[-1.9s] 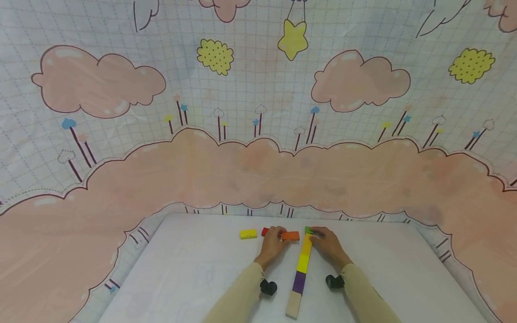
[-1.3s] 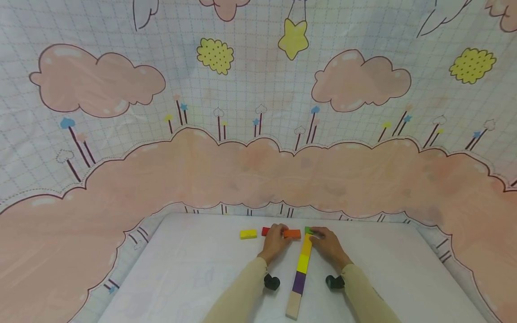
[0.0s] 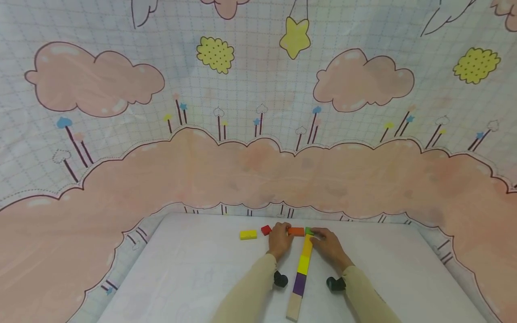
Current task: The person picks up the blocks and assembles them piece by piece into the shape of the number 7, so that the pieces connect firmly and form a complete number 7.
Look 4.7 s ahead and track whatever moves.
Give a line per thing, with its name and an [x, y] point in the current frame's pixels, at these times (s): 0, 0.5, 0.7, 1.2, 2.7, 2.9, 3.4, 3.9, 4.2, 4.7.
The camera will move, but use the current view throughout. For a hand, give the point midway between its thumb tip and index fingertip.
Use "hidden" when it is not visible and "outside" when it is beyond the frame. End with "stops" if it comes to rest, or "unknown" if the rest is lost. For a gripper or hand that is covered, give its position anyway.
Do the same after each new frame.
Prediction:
left hand: [287, 230] [288, 230] [288, 230] [288, 230] [287, 229] [287, 228] [280, 223] [267, 220] [261, 221] [259, 224]

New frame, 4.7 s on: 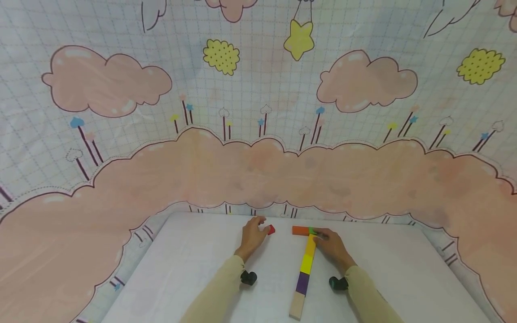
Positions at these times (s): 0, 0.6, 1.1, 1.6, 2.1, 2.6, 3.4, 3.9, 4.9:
small red cube: [271, 230] [271, 230] [271, 230] [270, 229] [269, 229] [268, 229] [275, 225] [280, 225] [286, 229]
left hand: [262, 223] [261, 226] [263, 230] [263, 230] [261, 230] [262, 229] [269, 225] [274, 225] [279, 229]

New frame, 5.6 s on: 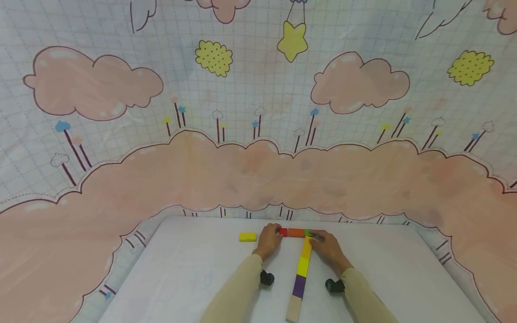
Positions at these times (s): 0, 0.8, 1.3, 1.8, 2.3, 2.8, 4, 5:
left hand: [277, 231] [277, 231] [277, 232] [277, 233] [275, 231] [268, 231] [249, 228] [235, 231]

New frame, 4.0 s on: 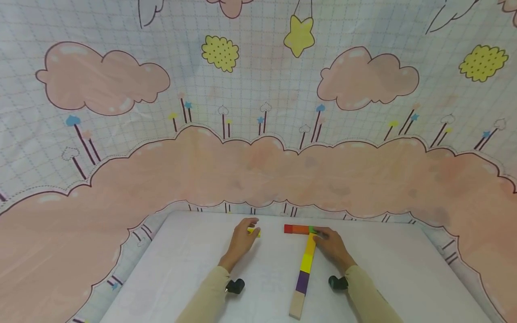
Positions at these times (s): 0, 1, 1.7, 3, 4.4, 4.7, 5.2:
left hand: [254, 224] [239, 226] [240, 230] [242, 233] [243, 231] [246, 230] [252, 229]

